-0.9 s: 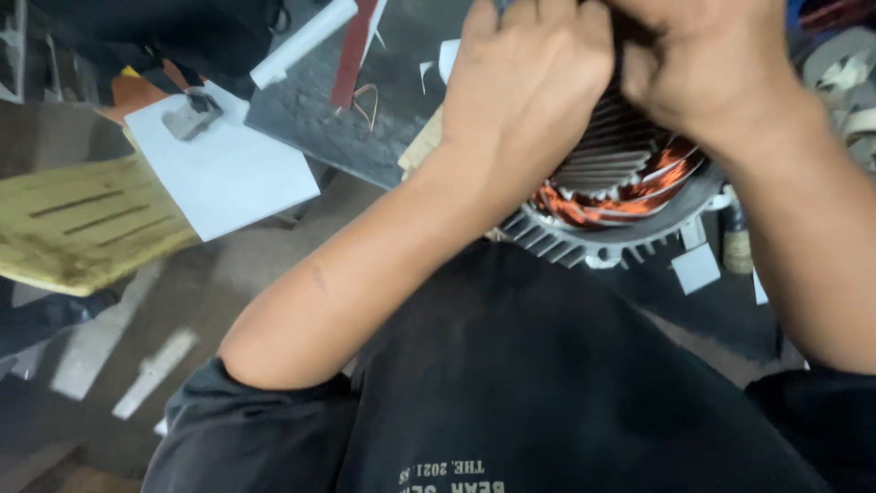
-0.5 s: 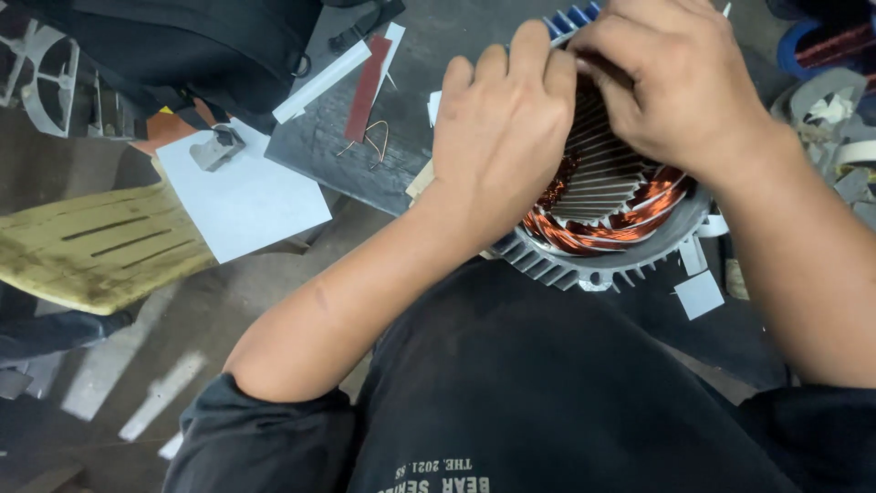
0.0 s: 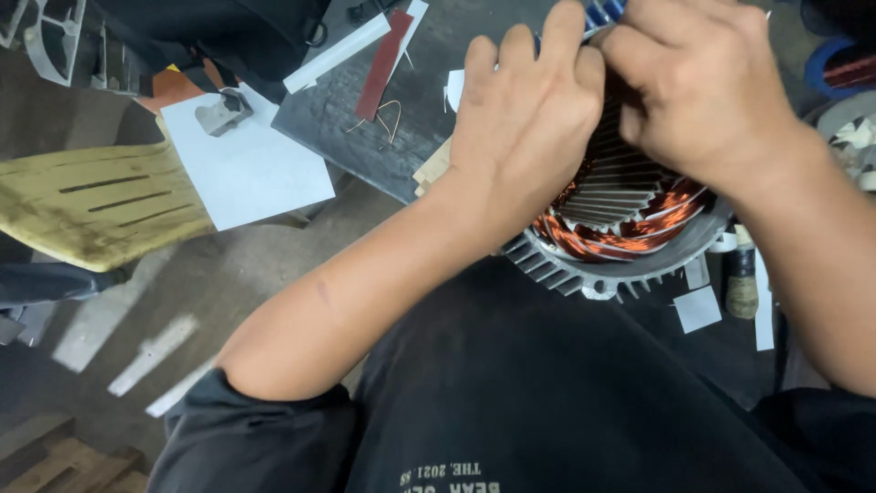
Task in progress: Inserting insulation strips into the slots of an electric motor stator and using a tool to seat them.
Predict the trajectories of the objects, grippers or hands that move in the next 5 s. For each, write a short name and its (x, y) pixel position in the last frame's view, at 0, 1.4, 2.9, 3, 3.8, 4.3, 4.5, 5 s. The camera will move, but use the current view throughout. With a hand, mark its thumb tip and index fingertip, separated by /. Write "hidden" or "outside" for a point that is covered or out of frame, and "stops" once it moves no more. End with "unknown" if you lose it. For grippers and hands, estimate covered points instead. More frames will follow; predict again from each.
finned motor stator with copper windings: (612, 164) (627, 65) (645, 124) (637, 124) (631, 101) (608, 144) (607, 155) (588, 163)
white insulation paper piece: (454, 89) outside outside outside outside hidden hidden hidden
left hand: (569, 72)/(568, 80) outside (721, 3)/(730, 10) outside outside (638, 60)/(671, 57) (662, 71)/(665, 71) (652, 99)/(639, 107)
right hand: (631, 81)/(619, 59) outside (699, 131)/(703, 127) (686, 141)/(689, 140) (704, 62)/(684, 80) (682, 127)/(673, 153) (686, 121)/(667, 142) (675, 136)/(666, 149)

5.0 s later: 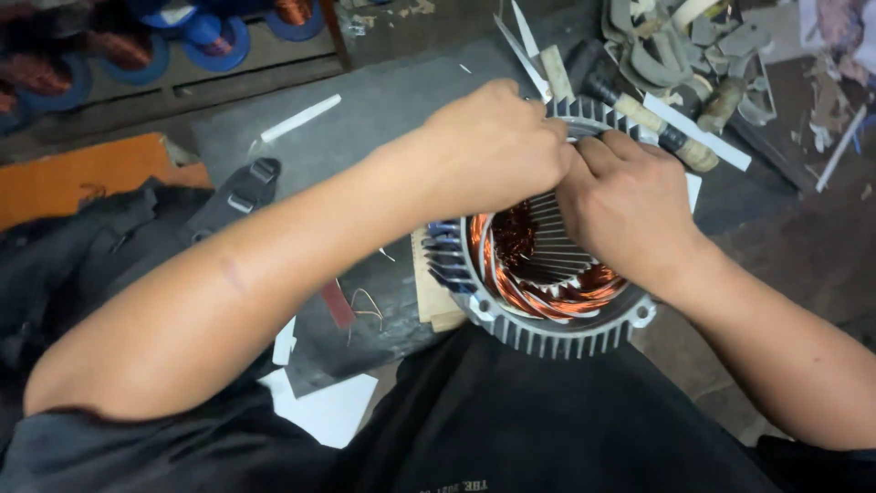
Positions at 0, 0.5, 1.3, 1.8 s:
finned motor stator with copper windings: (545, 233) (550, 239) (548, 234) (560, 216)
left hand: (538, 161)/(534, 171) (513, 163)/(513, 160) (505, 168)/(503, 172) (500, 198)/(503, 198)
right hand: (577, 167)/(581, 181) (552, 164)/(575, 174) (553, 161)/(562, 160) (553, 114)/(573, 107)

